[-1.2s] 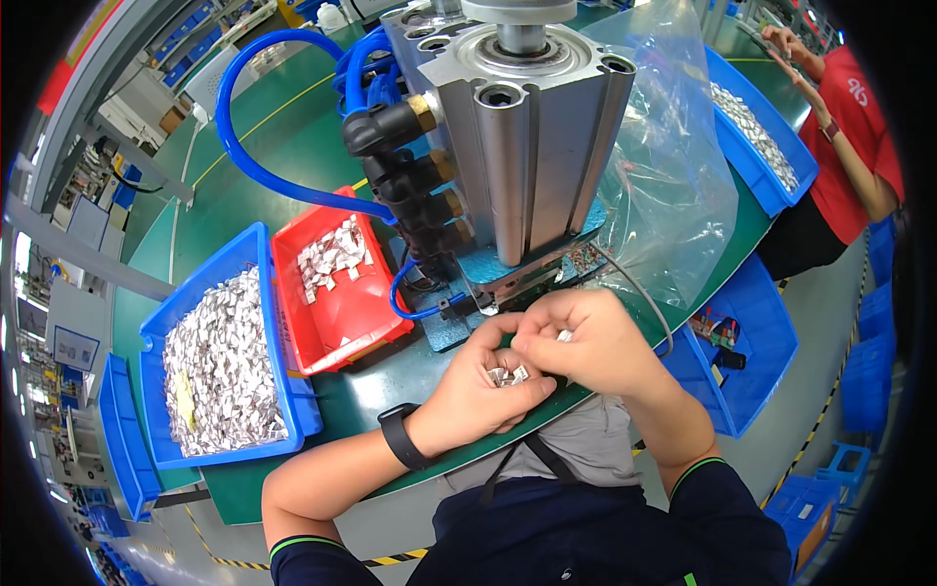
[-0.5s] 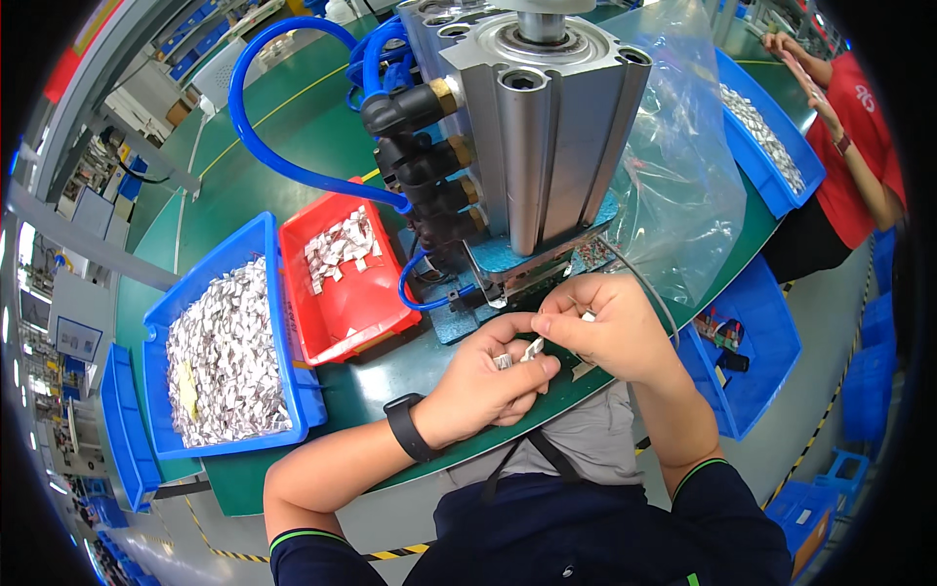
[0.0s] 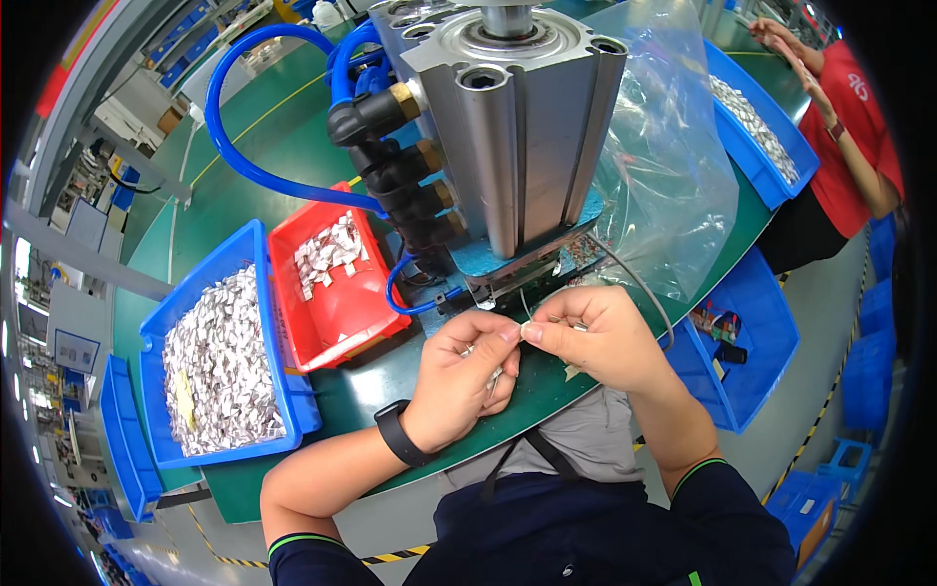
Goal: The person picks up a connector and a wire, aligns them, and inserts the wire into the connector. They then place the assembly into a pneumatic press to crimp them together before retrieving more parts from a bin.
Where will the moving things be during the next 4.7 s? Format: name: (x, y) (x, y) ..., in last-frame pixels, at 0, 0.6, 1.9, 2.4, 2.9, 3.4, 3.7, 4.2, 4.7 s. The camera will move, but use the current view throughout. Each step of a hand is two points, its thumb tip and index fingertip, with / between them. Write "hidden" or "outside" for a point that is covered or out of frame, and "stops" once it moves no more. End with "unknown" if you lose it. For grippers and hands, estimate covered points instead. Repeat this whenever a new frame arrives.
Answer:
handful of small white connectors: (492, 377) (494, 378) hidden (473, 356) (493, 381) (492, 377) (492, 375) (491, 371) (504, 372)
white connector with wire lead: (524, 330) (528, 309) (521, 328) (524, 331) (521, 315) (520, 312) (520, 312) (524, 327) (542, 333)
right hand: (531, 330)/(531, 330) (542, 292)/(542, 313) (529, 325)/(527, 323) (532, 325)/(532, 333) (532, 299)/(538, 315) (531, 294)/(538, 311) (531, 297)/(536, 311) (530, 327)/(534, 321) (527, 353)/(523, 348)

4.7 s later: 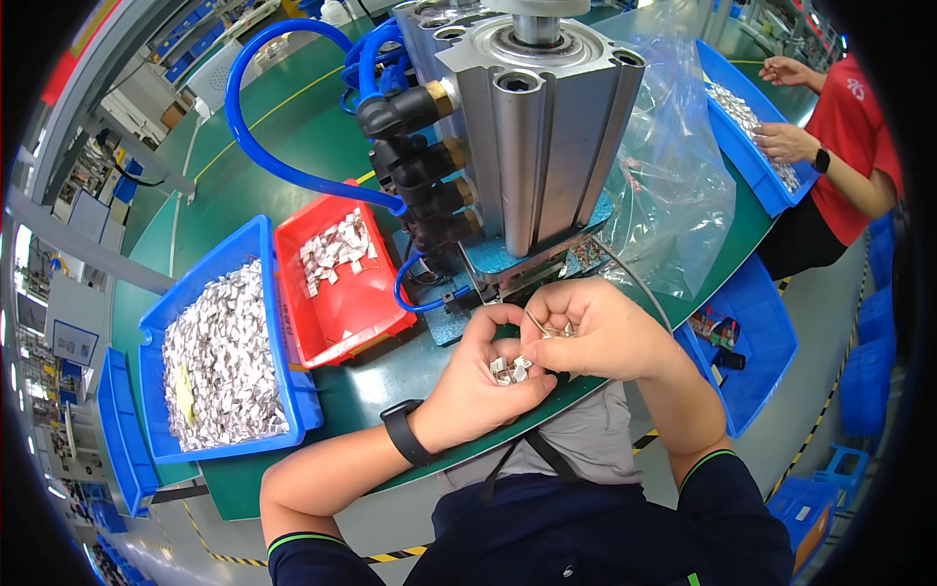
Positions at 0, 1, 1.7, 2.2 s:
handful of small white connectors: (509, 371) (493, 359) (497, 381) (502, 381)
white connector with wire lead: hidden (545, 337) (529, 334) (540, 312)
small bunch of wired white connectors: (567, 330) hidden (597, 343) (577, 338)
left hand: (553, 379)/(529, 316) (532, 344)/(534, 338) (509, 332)/(516, 329) (515, 332)/(520, 327)
right hand: (533, 352)/(529, 347) (545, 312)/(543, 320) (565, 329)/(555, 318) (551, 306)/(553, 317)

